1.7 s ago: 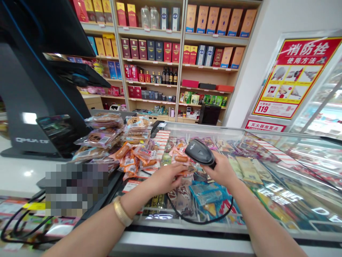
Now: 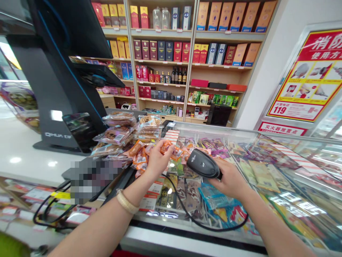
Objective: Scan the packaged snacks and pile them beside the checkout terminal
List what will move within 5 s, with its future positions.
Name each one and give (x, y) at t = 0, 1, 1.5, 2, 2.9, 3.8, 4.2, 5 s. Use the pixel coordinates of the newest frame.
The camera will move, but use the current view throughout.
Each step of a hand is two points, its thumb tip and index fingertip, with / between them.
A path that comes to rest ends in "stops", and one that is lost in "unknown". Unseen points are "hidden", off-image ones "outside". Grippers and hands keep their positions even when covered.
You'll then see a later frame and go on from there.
black barcode scanner: (203, 163) (214, 152) (212, 153) (212, 154) (202, 163) (206, 161) (209, 158) (212, 153)
orange sausage snack packet: (191, 159) (191, 159) (191, 160) (187, 157) (173, 145) (157, 137) (143, 145) (148, 145)
left hand: (174, 146)/(171, 148) (171, 151)/(176, 144) (188, 169)/(194, 161) (184, 165)/(184, 164) (177, 146)/(175, 144) (161, 142)/(164, 134) (155, 148)/(155, 138) (186, 163)/(193, 153)
right hand: (209, 176)/(204, 167) (217, 164)/(215, 160) (215, 164)/(214, 160) (215, 165)/(214, 162) (208, 175)/(202, 165) (211, 172)/(207, 164) (213, 170)/(209, 164) (216, 165)/(213, 159)

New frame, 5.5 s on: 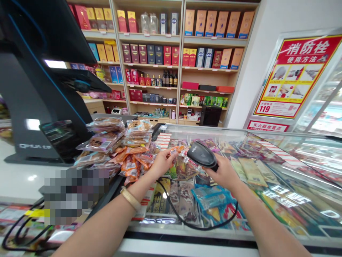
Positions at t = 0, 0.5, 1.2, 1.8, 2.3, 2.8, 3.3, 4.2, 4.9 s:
orange sausage snack packet: (177, 151) (175, 149) (176, 149) (128, 143) (136, 146) stops
red and white snack packet: hidden hidden hidden (181, 149) (181, 149) (184, 149) (181, 153) (172, 145) (168, 145)
left hand: (178, 155)/(179, 153) (179, 155)/(179, 150) (178, 154)/(180, 145) (144, 143)/(148, 142) (164, 150)/(169, 145) (179, 159)/(187, 151) (177, 162)/(182, 156) (176, 145)/(172, 144) (170, 152)/(173, 149)
right hand: (206, 166)/(203, 161) (202, 172)/(198, 165) (202, 171)/(199, 165) (205, 167)/(203, 164) (208, 164)/(206, 160) (207, 164)/(206, 161) (207, 164)/(206, 160) (204, 171)/(200, 165) (206, 166)/(202, 161)

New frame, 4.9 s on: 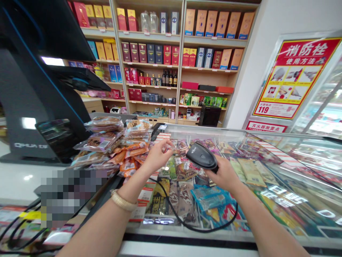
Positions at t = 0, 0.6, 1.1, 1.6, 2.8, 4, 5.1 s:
red and white snack packet: (168, 146) (160, 160) (153, 171) hidden hidden hidden hidden
red and white snack packet: (183, 162) (183, 162) (184, 158) (169, 147) (166, 141) (155, 170) hidden
red and white snack packet: (192, 166) (192, 166) (192, 166) (192, 166) (192, 166) (196, 169) (174, 148)
left hand: (170, 153)/(172, 149) (170, 165)/(177, 157) (180, 164)/(185, 155) (176, 144)/(170, 145) (172, 145)/(167, 137) (189, 174)/(194, 170) (173, 144)/(170, 142)

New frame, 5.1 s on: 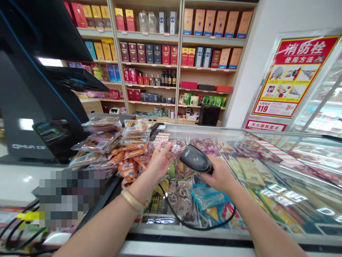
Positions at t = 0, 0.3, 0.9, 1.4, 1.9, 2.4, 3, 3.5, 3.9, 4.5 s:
black barcode scanner: (195, 159) (194, 159) (198, 156) (203, 150) (215, 143) (212, 143) (207, 148) (197, 156) (200, 153) (205, 149)
red and white snack packet: (171, 148) (170, 146) (168, 146) (158, 160) hidden hidden hidden hidden hidden hidden
orange sausage snack packet: hidden hidden hidden hidden (192, 151) (195, 152) (178, 144) (174, 147) (171, 145) (149, 172)
left hand: (172, 143)/(168, 142) (173, 142)/(169, 141) (169, 139)/(170, 142) (157, 165)/(164, 163) (182, 159)/(184, 152) (192, 157)/(194, 154) (176, 135)/(174, 140) (174, 137)/(172, 140) (169, 135)/(169, 139) (160, 163)/(161, 157)
right hand: (199, 170)/(198, 165) (199, 170)/(197, 164) (203, 168)/(199, 162) (207, 162)/(204, 157) (216, 152)/(215, 151) (214, 153)/(214, 152) (209, 159)/(207, 155) (203, 169)/(197, 160) (204, 165)/(200, 159) (208, 160)/(205, 154)

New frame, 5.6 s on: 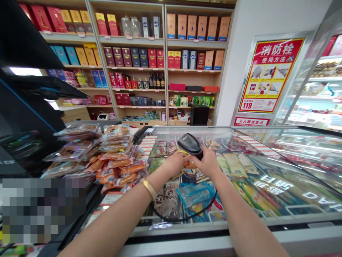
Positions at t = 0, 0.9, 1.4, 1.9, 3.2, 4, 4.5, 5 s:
black barcode scanner: (190, 145) (188, 147) (182, 152) (179, 156) (185, 150) (192, 143) (190, 145) (183, 153)
orange sausage snack packet: hidden (153, 147) (154, 146) (149, 147) (129, 168) stops
red and white snack packet: hidden hidden hidden hidden hidden (191, 168) (165, 147) (160, 145)
right hand: (192, 155)/(192, 153) (190, 158)/(189, 155) (185, 164)/(185, 160) (185, 168)/(182, 162) (189, 162)/(187, 158) (194, 154)/(195, 153) (191, 156)/(192, 154) (186, 164)/(184, 158)

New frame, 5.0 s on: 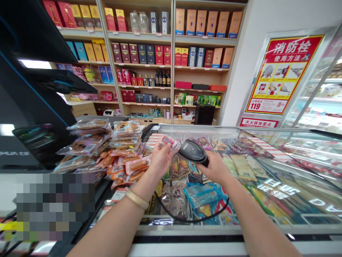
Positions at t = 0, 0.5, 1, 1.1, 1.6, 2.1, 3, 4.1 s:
black barcode scanner: (193, 152) (194, 150) (197, 148) (198, 148) (206, 141) (209, 139) (191, 153) (190, 155)
red and white snack packet: (170, 143) (171, 141) (123, 145) (122, 148) hidden hidden hidden hidden
orange sausage snack packet: hidden hidden hidden hidden (203, 160) (206, 164) (151, 143) (154, 145)
left hand: (172, 143)/(166, 139) (174, 143)/(169, 137) (120, 149)/(128, 145) (116, 150)/(124, 150) (146, 149)/(152, 142) (204, 168)/(207, 164) (154, 140)/(156, 139) (158, 148)/(162, 139)
right hand: (196, 163)/(193, 158) (198, 161)/(196, 158) (200, 160)/(197, 155) (200, 159)/(199, 153) (207, 151)/(207, 150) (210, 148)/(211, 148) (193, 164)/(190, 159) (193, 166)/(190, 161)

